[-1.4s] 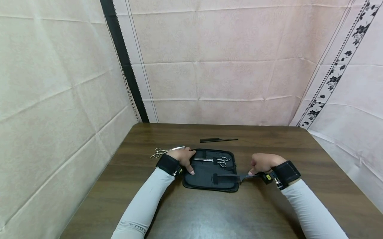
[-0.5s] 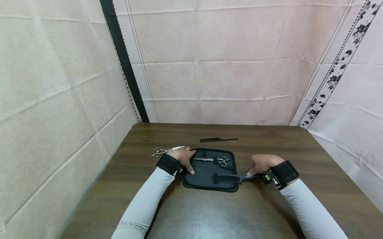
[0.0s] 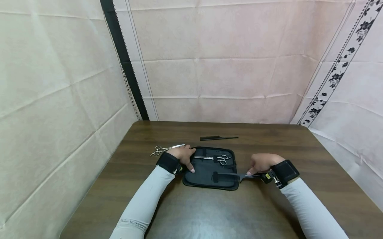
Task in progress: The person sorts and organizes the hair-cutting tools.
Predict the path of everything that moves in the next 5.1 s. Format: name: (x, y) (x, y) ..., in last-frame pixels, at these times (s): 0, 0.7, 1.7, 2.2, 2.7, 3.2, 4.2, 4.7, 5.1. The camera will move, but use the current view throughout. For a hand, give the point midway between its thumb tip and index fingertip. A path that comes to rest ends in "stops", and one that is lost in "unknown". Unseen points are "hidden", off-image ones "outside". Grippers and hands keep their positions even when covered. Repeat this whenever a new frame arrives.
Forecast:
black wide comb with handle: (237, 176) (236, 176) (234, 177) (233, 177) (232, 177) (232, 177) stops
right hand: (250, 175) (249, 176) (247, 176) (246, 176) (245, 176) (245, 176) (243, 176) stops

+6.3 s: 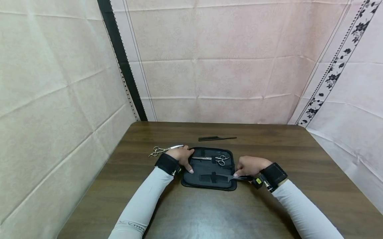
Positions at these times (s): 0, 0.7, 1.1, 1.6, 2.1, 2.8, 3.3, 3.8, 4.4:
black wide comb with handle: (225, 177) (223, 177) (222, 177) (220, 177) (220, 177) (220, 176) (219, 176) (216, 177) (214, 177)

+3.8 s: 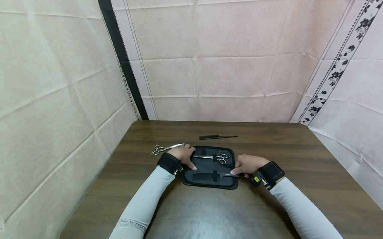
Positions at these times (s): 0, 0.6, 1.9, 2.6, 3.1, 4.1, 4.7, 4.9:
right hand: (234, 175) (234, 175) (229, 173) (233, 173) (231, 173) (235, 170) (233, 168) (233, 166)

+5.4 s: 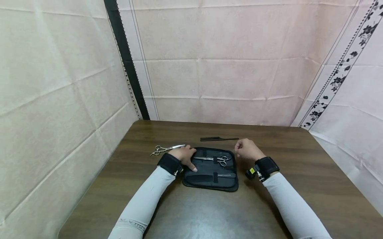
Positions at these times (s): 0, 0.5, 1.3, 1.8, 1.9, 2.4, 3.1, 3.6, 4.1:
black rat-tail comb: (219, 139) (219, 139) (219, 139) (222, 142) (224, 143) (229, 148) (241, 151) (252, 150) (248, 162)
right hand: (234, 152) (227, 141) (229, 142) (234, 147) (235, 148) (242, 155) (254, 156) (263, 153) (260, 160)

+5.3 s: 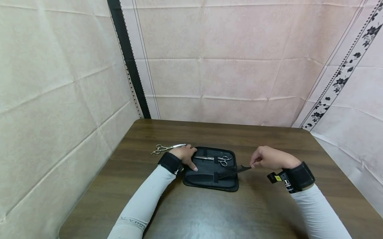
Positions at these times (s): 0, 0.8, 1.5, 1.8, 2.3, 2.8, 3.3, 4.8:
black rat-tail comb: (241, 169) (243, 174) (240, 170) (240, 169) (241, 168) (244, 176) (244, 181) (241, 181)
right hand: (250, 168) (253, 175) (248, 167) (248, 166) (249, 165) (255, 179) (253, 187) (249, 190)

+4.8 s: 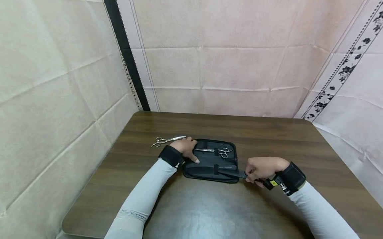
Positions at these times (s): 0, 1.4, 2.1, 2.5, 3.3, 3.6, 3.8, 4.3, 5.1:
black rat-tail comb: (241, 175) (238, 176) (234, 175) (234, 176) (231, 175) stops
right hand: (249, 183) (245, 183) (241, 182) (240, 182) (237, 182) (242, 183) (247, 184) (246, 184) (244, 183)

